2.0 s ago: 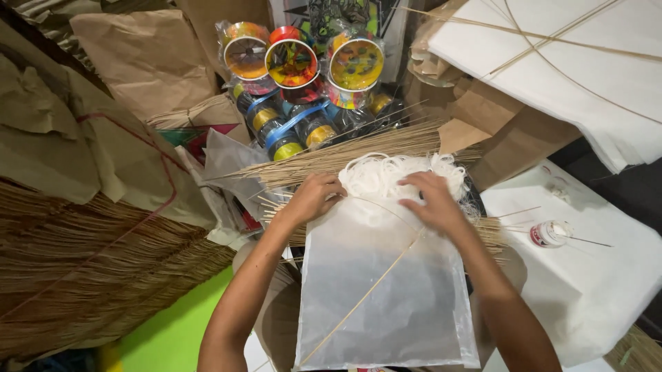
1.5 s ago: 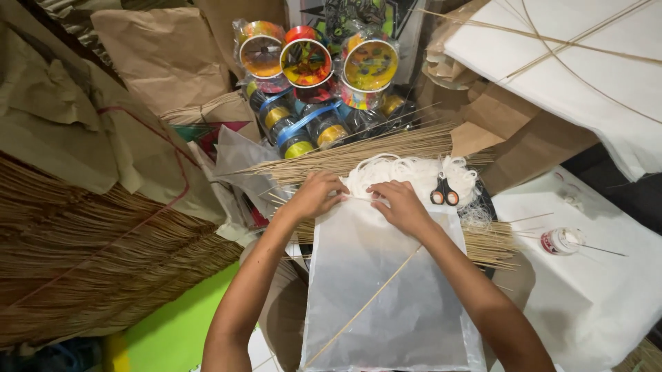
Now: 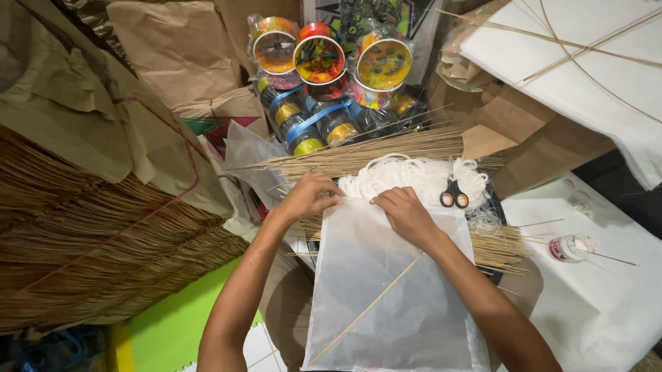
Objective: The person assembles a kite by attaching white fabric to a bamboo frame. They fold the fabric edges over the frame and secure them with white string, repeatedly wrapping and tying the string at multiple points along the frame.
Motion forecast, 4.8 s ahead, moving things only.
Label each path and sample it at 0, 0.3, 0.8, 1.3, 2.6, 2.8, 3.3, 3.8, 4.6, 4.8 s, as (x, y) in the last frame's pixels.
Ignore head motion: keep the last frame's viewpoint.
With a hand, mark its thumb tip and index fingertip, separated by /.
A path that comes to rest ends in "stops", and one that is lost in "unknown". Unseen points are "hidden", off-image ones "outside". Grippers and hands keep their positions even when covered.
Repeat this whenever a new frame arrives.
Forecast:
left hand: (340, 202)/(340, 196) (331, 202)/(335, 197) (331, 202)/(333, 196) (328, 207)/(324, 205) (352, 195)/(348, 200) (351, 203)/(350, 202) (349, 202)/(349, 200) (353, 201)/(353, 199) (360, 197)/(360, 187) (368, 201)/(369, 199)
right hand: (383, 206)/(371, 201) (383, 206)/(371, 203) (383, 207)/(371, 203) (384, 206)/(371, 202) (382, 208)/(374, 207) (383, 208)/(375, 207) (388, 215)/(382, 211) (381, 206)/(376, 189) stops

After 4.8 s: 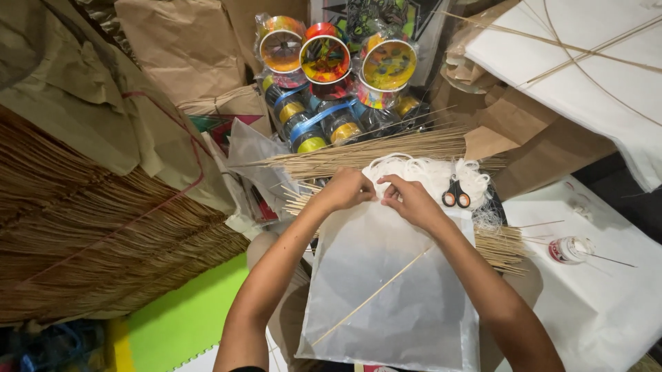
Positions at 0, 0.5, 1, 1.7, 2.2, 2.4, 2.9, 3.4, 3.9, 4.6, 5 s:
white kite with bamboo frame: (391, 281) (385, 279) (382, 278) (379, 275) (380, 274) (382, 273) (381, 272) (382, 272) (378, 272) (386, 268) (396, 265)
left hand: (370, 199)/(371, 198) (366, 197)/(365, 195) (360, 196)/(361, 195) (357, 195)/(358, 192) (354, 193)/(356, 191) (354, 194)/(356, 191) (355, 192)/(357, 186) (406, 197)/(405, 193) (413, 200)/(412, 199) (398, 195)/(395, 193) (361, 186)/(359, 185)
right hand: (386, 205)/(380, 184) (395, 208)/(392, 186) (408, 206)/(401, 189) (423, 211)/(418, 191) (442, 203)/(439, 184) (444, 201)/(442, 184) (449, 205)/(448, 182) (443, 204)/(441, 180) (441, 205)/(440, 181) (451, 200)/(453, 178) (462, 195)/(464, 175)

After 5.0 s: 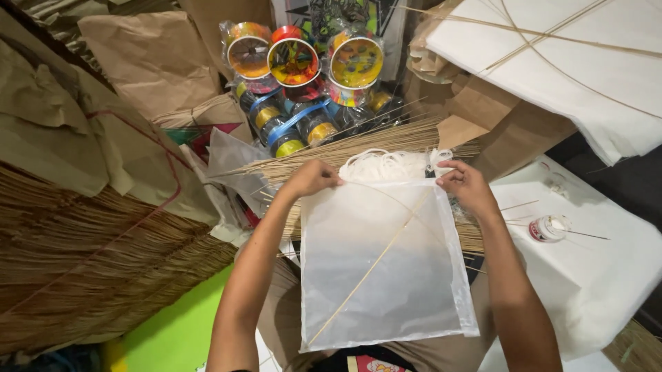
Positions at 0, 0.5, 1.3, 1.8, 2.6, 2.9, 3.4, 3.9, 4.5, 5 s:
white kite with bamboo frame: (382, 259) (374, 251) (378, 245) (379, 243) (377, 231) (369, 189) (362, 153) (335, 185) (337, 213) (363, 192)
left hand: (341, 185)/(339, 184) (326, 178)/(327, 175) (310, 171)/(308, 169) (308, 170)/(305, 170) (300, 160)/(300, 160) (281, 114)/(284, 112) (181, 209)/(171, 168) (275, 257)/(281, 221) (305, 254)/(297, 234) (249, 211)/(257, 199)
right hand: (440, 185)/(440, 165) (432, 178)/(435, 159) (426, 170)/(434, 153) (428, 169)/(437, 152) (432, 163)/(435, 152) (449, 131)/(455, 119) (567, 152)/(551, 154) (430, 212)/(440, 197) (433, 203)/(422, 197) (469, 190)/(456, 182)

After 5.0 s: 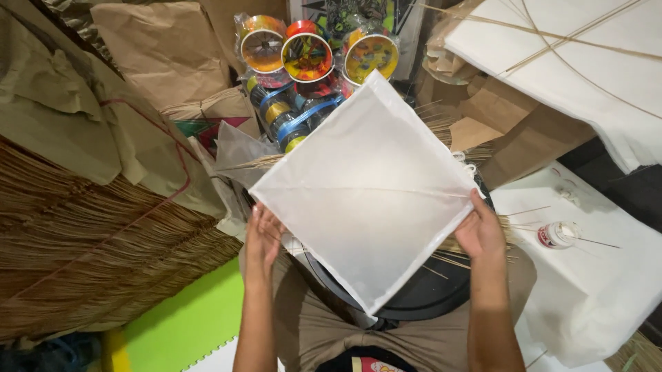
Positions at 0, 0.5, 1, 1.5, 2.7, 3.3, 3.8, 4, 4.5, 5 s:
white kite with bamboo frame: (368, 192) (380, 222) (385, 247) (379, 266) (378, 269) (379, 269) (383, 267) (381, 267) (383, 264) (380, 261)
left hand: (254, 208)/(262, 197) (388, 151)/(393, 133) (395, 166)/(394, 166) (383, 194)/(385, 188) (392, 195)/(397, 190) (392, 195)/(394, 191) (389, 190)/(390, 186) (389, 190)/(389, 186) (388, 190)/(388, 187) (382, 187)/(382, 184)
right hand: (476, 192)/(462, 184) (461, 167)/(455, 169) (451, 171)/(454, 157) (410, 188)/(406, 183) (425, 180)/(422, 168) (438, 166)/(438, 154) (410, 190)/(407, 188) (406, 193)/(404, 188) (405, 192)/(403, 190) (398, 191)/(397, 189)

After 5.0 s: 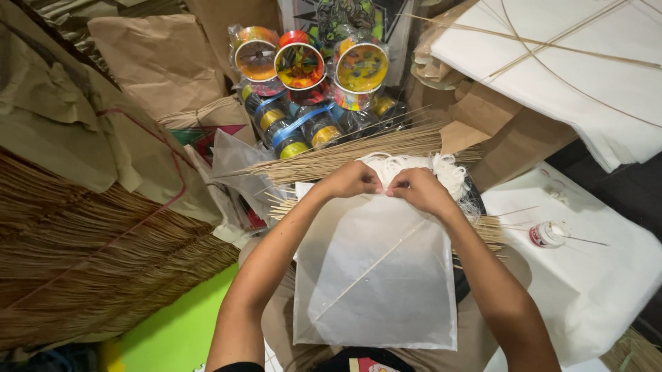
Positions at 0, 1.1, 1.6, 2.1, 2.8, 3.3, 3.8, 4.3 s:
left hand: (376, 192)/(376, 189) (320, 182)/(324, 177) (316, 180)/(320, 167) (316, 188)/(321, 164) (361, 191)/(362, 189) (354, 187)/(354, 184) (346, 182)/(347, 178) (409, 181)/(407, 180)
right hand: (392, 196)/(391, 194) (399, 192)/(397, 188) (401, 191)/(399, 188) (405, 192)/(403, 189) (393, 195)/(390, 188) (419, 191)/(418, 186) (428, 184)/(428, 186) (417, 187)/(418, 187)

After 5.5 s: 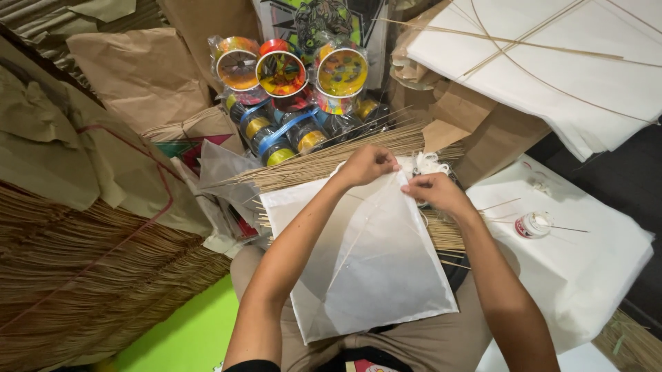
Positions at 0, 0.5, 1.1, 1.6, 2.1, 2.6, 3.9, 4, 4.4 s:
white kite with bamboo frame: (356, 255) (353, 250) (352, 251) (352, 250) (355, 250) (356, 251) (345, 242) (346, 242) (354, 238)
left hand: (396, 170)/(395, 168) (388, 164)/(387, 162) (380, 161)/(380, 158) (375, 158)/(375, 156) (374, 158)/(373, 157) (373, 159)/(372, 157) (349, 148)/(348, 146) (347, 148)/(347, 147) (334, 154)/(335, 151)
right hand: (405, 191)/(405, 192) (408, 207)/(409, 208) (409, 214)/(409, 218) (410, 216)/(411, 220) (407, 205)/(404, 203) (408, 198)/(403, 200) (434, 233)/(429, 234) (437, 237)/(432, 239) (445, 235)/(439, 235)

